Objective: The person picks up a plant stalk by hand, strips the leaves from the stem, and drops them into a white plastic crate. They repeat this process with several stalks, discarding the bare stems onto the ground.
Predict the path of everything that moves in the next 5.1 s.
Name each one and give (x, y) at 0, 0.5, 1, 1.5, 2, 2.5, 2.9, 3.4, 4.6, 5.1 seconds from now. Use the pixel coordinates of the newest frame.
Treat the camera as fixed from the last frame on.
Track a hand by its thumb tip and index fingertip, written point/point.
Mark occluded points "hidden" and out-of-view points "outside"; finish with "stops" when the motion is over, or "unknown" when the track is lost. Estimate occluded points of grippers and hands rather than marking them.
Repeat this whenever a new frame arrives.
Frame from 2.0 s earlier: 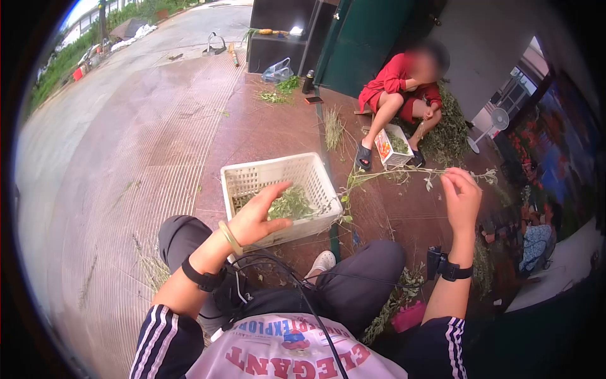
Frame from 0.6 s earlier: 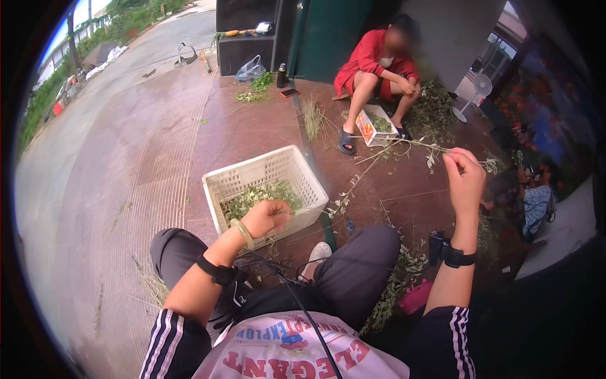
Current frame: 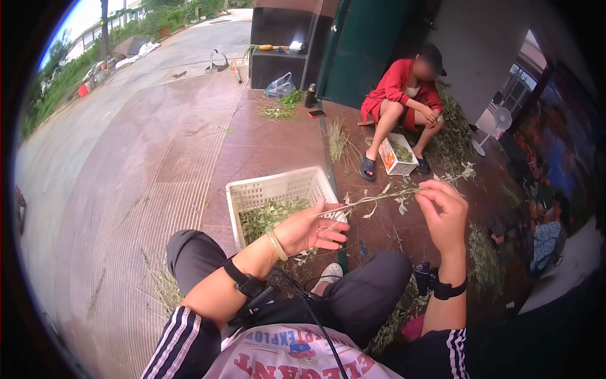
thin leafy plant stalk: (379, 197) (328, 173) (334, 179) (303, 165) (288, 154) (267, 154) (229, 172) (228, 180) (254, 163) (278, 164)
thin leafy plant stalk: (409, 191) (396, 203) (363, 195) (365, 186) (400, 197) (391, 198) (363, 171) (326, 179) (329, 172) (304, 167)
left hand: (323, 199)/(343, 209) (328, 211)/(332, 205) (332, 222)/(331, 216) (324, 220)/(321, 215) (284, 199)/(282, 195) (262, 194)/(261, 189) (270, 213)/(275, 209) (258, 216)/(262, 211) (270, 177)/(273, 182) (291, 189)/(291, 191)
right hand: (423, 197)/(425, 193) (395, 213)/(400, 210) (354, 212)/(356, 211) (334, 212)/(335, 208) (381, 194)/(376, 190) (396, 195)/(394, 191) (334, 199)/(333, 198) (273, 209)/(267, 194) (313, 216)/(313, 216) (293, 206)/(288, 203)

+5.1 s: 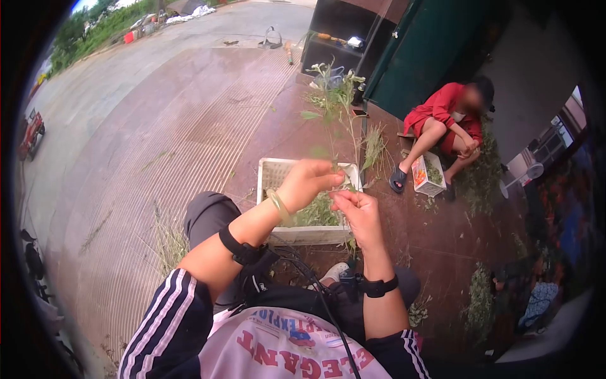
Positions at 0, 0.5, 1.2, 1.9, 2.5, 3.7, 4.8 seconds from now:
thin leafy plant stalk: (333, 152) (297, 142) (333, 173) (317, 170) (326, 194) (318, 182) (322, 188)
thin leafy plant stalk: (358, 161) (338, 200) (378, 192) (344, 208) (358, 166) (348, 151) (343, 152)
left hand: (340, 179)/(339, 181) (310, 156)/(310, 160) (330, 201)/(334, 192) (316, 192)/(316, 189) (320, 205)/(319, 202) (310, 199)/(313, 199) (314, 203)/(312, 203)
right hand: (337, 196)/(332, 192) (339, 239)/(336, 238) (347, 215)/(349, 210) (338, 223)/(338, 223) (331, 181)/(333, 184) (329, 169)/(331, 167) (333, 173)/(336, 165)

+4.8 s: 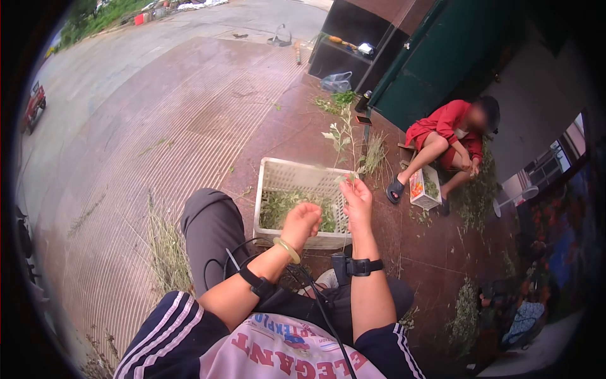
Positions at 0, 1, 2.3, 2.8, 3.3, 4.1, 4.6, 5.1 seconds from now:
thin leafy plant stalk: (329, 197) (327, 199) (327, 194) (318, 202) (351, 182) (331, 195) (309, 185) (315, 186)
thin leafy plant stalk: (354, 163) (334, 160) (356, 156) (307, 179) (400, 154) (322, 182) (365, 185) (339, 161)
left hand: (321, 212)/(319, 212) (322, 220)/(320, 218) (321, 216)/(320, 219) (321, 215)/(320, 218) (344, 214)/(343, 193) (331, 204)/(333, 199) (318, 199)/(318, 199) (318, 196)/(317, 197)
right hand: (343, 183)/(346, 175) (330, 183)/(334, 176) (341, 173)/(343, 171) (320, 200)/(322, 194) (388, 159)/(389, 159) (335, 217)/(334, 213) (353, 194)/(351, 190) (326, 196)/(327, 197)

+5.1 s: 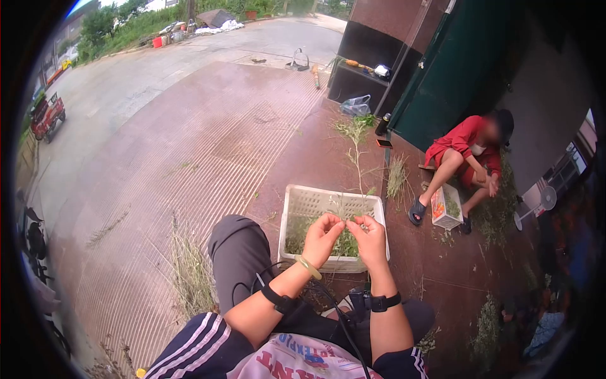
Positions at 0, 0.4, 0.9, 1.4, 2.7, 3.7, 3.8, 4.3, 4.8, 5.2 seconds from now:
thin leafy plant stalk: (339, 214) (321, 208) (331, 213) (326, 213) (323, 220) (326, 208) (328, 207) (336, 215) (347, 222) (328, 213)
thin leafy plant stalk: (362, 189) (381, 203) (356, 193) (371, 201) (370, 195) (385, 197) (384, 191) (347, 190) (362, 192) (372, 193)
left hand: (343, 223)/(341, 225) (335, 219)/(331, 218) (333, 220)/(331, 217) (336, 224)/(335, 221) (332, 223)/(331, 221) (329, 217)/(327, 214) (330, 219)/(327, 216) (334, 219)/(334, 220) (346, 228)/(347, 228) (333, 219)/(333, 221)
right hand: (350, 224)/(350, 224) (368, 221)/(370, 216) (344, 223)/(344, 219) (363, 226)/(362, 225) (348, 230)/(353, 212) (367, 216)/(372, 208) (362, 210)/(370, 200) (343, 222)/(345, 223) (352, 224)/(351, 225) (361, 227)/(361, 228)

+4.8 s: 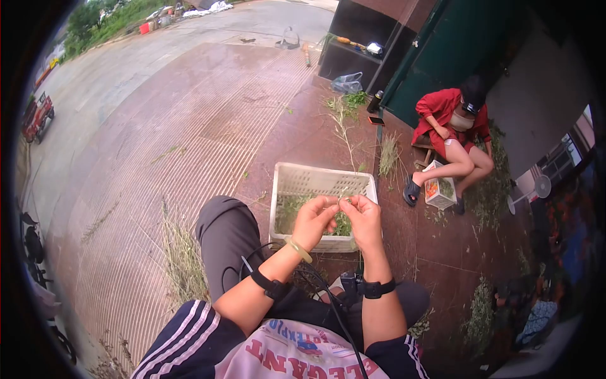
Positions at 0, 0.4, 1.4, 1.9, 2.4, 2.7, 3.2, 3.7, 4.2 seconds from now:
thin leafy plant stalk: (338, 200) (318, 191) (325, 210) (333, 206) (342, 219) (317, 183) (127, 180) hidden hidden
thin leafy plant stalk: (353, 169) (365, 170) (415, 178) (371, 170) (421, 178) (396, 175) (401, 189) (371, 205) (377, 200)
left hand: (337, 207)/(338, 207) (324, 197)/(324, 199) (327, 217)/(327, 221) (333, 213)/(332, 216) (344, 217)/(343, 219) (288, 152)/(294, 151) (97, 156)/(102, 152) (147, 210)/(139, 208) (270, 202)/(272, 193)
right hand: (343, 202)/(342, 203) (353, 205)/(353, 207) (394, 187)/(392, 186) (351, 192)/(351, 189) (396, 181)/(398, 180) (390, 196)/(399, 188) (386, 213)/(390, 206) (364, 223)/(365, 218) (380, 200)/(371, 195)

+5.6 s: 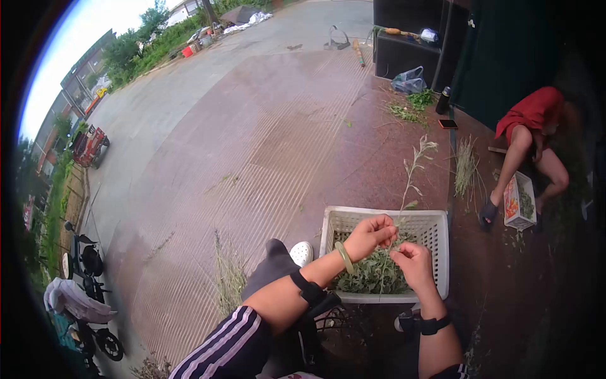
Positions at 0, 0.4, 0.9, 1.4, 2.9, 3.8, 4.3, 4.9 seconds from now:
thin leafy plant stalk: (400, 216) (396, 219) (400, 226) (377, 223) (401, 239) (415, 230) (394, 231) (408, 236)
left hand: (394, 230)/(394, 233) (392, 236)/(390, 236) (394, 236)/(394, 233) (372, 211)/(369, 218) (395, 241)/(394, 239) (384, 238)/(380, 238) (394, 231)/(394, 228) (399, 246)/(399, 244)
right hand: (394, 253)/(399, 260) (402, 243)/(408, 232) (401, 246)/(403, 245) (406, 241)/(406, 240) (403, 245)/(399, 246) (416, 237)/(410, 240) (395, 244)/(397, 239) (412, 237)/(412, 237)

